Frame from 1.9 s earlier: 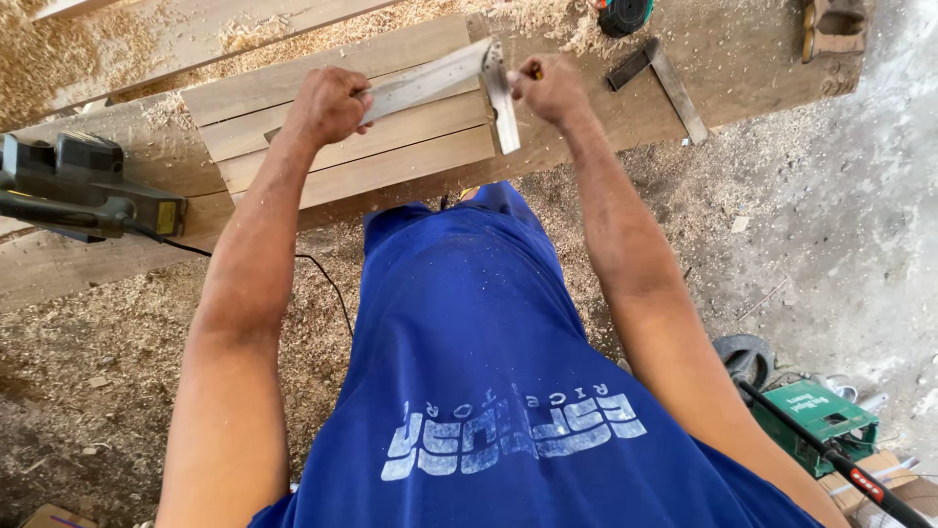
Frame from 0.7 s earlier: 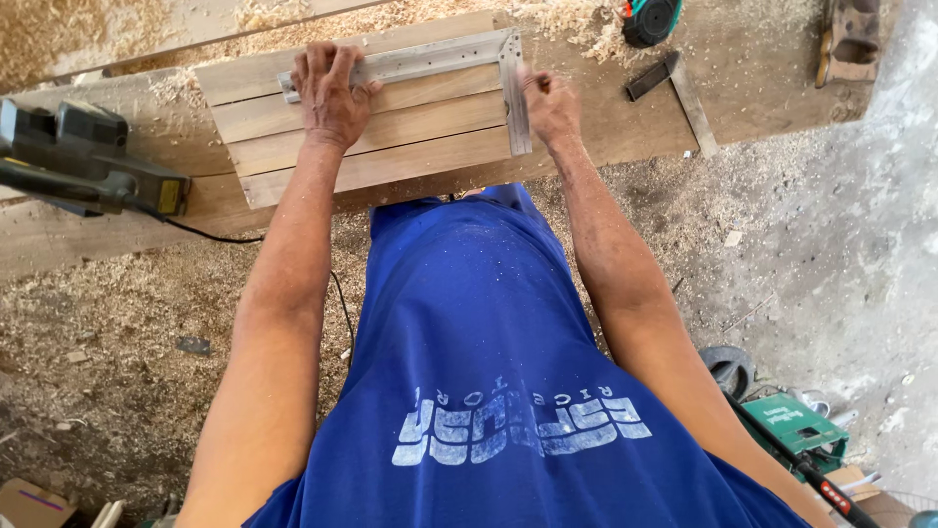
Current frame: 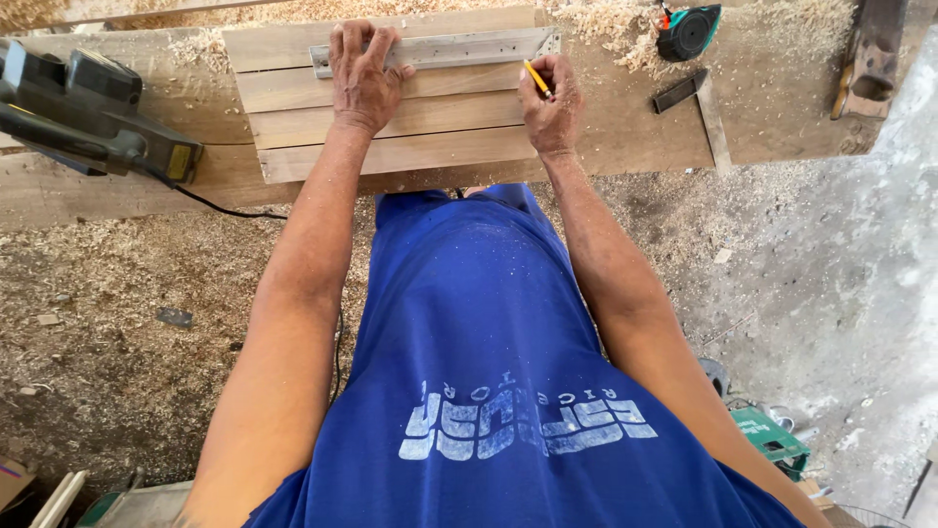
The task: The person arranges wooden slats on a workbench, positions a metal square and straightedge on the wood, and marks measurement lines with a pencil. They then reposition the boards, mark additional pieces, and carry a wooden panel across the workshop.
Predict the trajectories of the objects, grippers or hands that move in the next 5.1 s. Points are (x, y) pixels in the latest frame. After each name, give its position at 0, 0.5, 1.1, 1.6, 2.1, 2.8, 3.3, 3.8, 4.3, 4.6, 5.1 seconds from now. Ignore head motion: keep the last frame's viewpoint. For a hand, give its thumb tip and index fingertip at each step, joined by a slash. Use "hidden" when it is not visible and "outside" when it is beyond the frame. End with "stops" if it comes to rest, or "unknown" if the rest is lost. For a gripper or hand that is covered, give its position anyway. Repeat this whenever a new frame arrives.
yellow pencil: (538, 79) (532, 83) (527, 81) (527, 80) (526, 83) (481, 80) (470, 82) (468, 80) (469, 78) (469, 79) (494, 88)
right hand: (524, 65)/(531, 66) (523, 73)/(531, 80) (520, 70)/(527, 76) (516, 72)/(526, 79) (516, 67)/(528, 76) (468, 66)/(482, 71) (459, 69)/(469, 71) (454, 64)/(466, 66) (457, 63)/(467, 67) (457, 65)/(468, 69) (483, 73)/(495, 77)

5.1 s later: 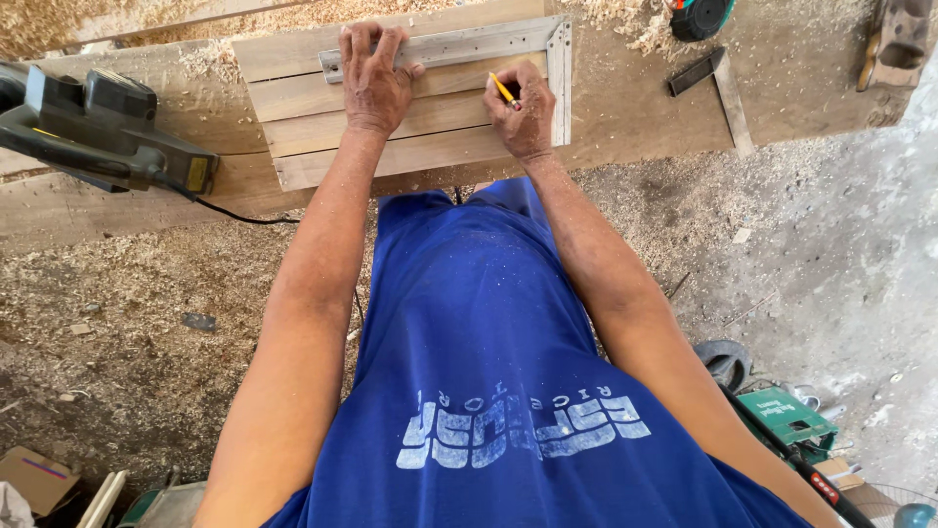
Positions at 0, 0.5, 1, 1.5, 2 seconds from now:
large silver L-shaped square: (479, 43) (478, 43) (479, 44) (480, 42) (501, 29)
yellow pencil: (503, 89) (490, 77) (491, 79) (523, 92) hidden
left hand: (424, 61)/(406, 30) (422, 58)/(405, 29) (423, 59)/(406, 30) (424, 60)/(405, 27) (449, 38)/(430, 45)
right hand: (490, 76)/(503, 79) (477, 66)/(488, 70) (478, 68)/(491, 72) (508, 74)/(513, 83) (532, 64)/(516, 78)

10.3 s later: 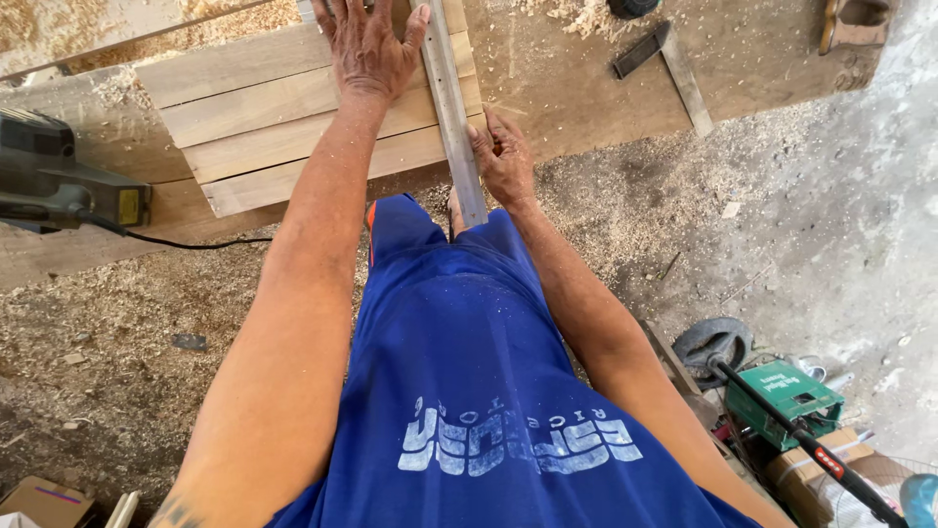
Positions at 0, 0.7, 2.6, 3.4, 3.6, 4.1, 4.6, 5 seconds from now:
large silver L-shaped square: (444, 81) (445, 77) (480, 79) (506, 55) (494, 58) stops
yellow pencil: hidden hidden hidden (533, 0) outside (508, 10) (505, 11) (500, 9)
left hand: (428, 3)/outside (427, 8)/outside (478, 10)/outside (434, 185)/(409, 85) (424, 171)/(397, 83) (428, 170)/(402, 83) (425, 166)/(401, 80) (421, 164)/(400, 76)
right hand: (469, 131)/(484, 108) (477, 125)/(482, 107) (469, 36)/(478, 35) outside outside outside/(487, 8) outside/(490, 6) outside

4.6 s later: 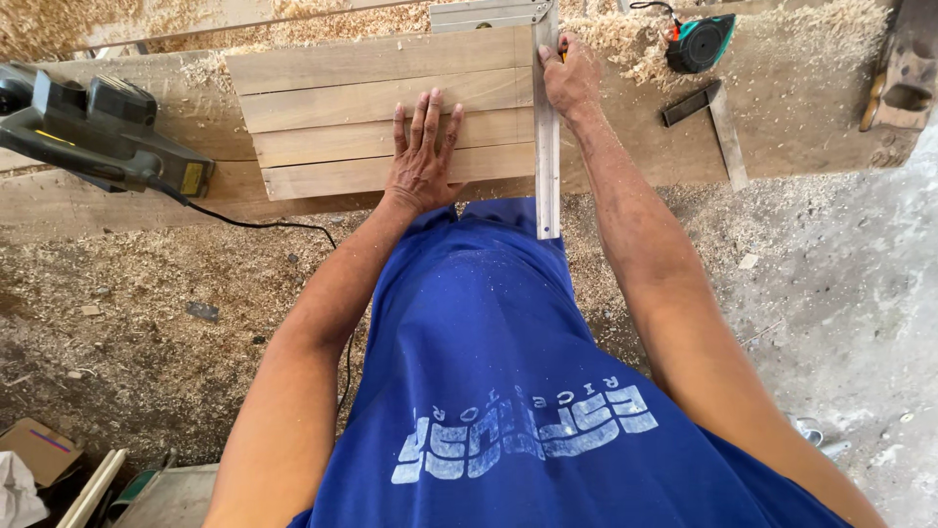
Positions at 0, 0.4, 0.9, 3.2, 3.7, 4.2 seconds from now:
large silver L-shaped square: (547, 100) (544, 98) (550, 95) (501, 114) (503, 120) (502, 112)
yellow pencil: (564, 56) (560, 53) (576, 50) (532, 151) (527, 157) (524, 149)
left hand: (465, 185)/(458, 104) (462, 183)/(458, 101) (465, 48)/outside unknown
right hand: (538, 39)/(551, 49) (535, 34)/(549, 42) (555, 26)/(557, 38) (527, 154)/(531, 133) (521, 160)/(526, 135) (519, 154)/(523, 128)

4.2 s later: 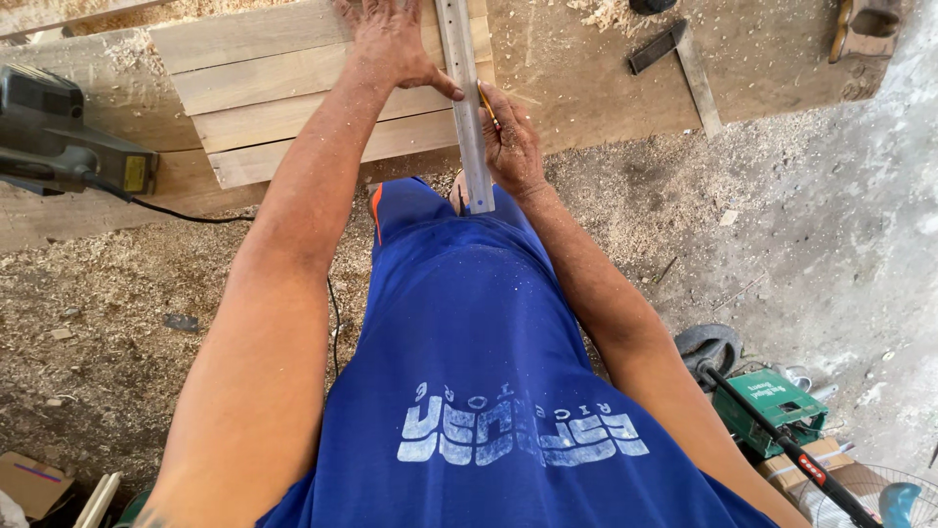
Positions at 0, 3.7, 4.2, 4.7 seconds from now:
large silver L-shaped square: (462, 70) hidden hidden (396, 76)
yellow pencil: (487, 106) (428, 92) (411, 75) (412, 72)
right hand: (482, 111)/(484, 83) (423, 100)/(426, 68) (405, 83)/(404, 51) (407, 77)/(405, 47)

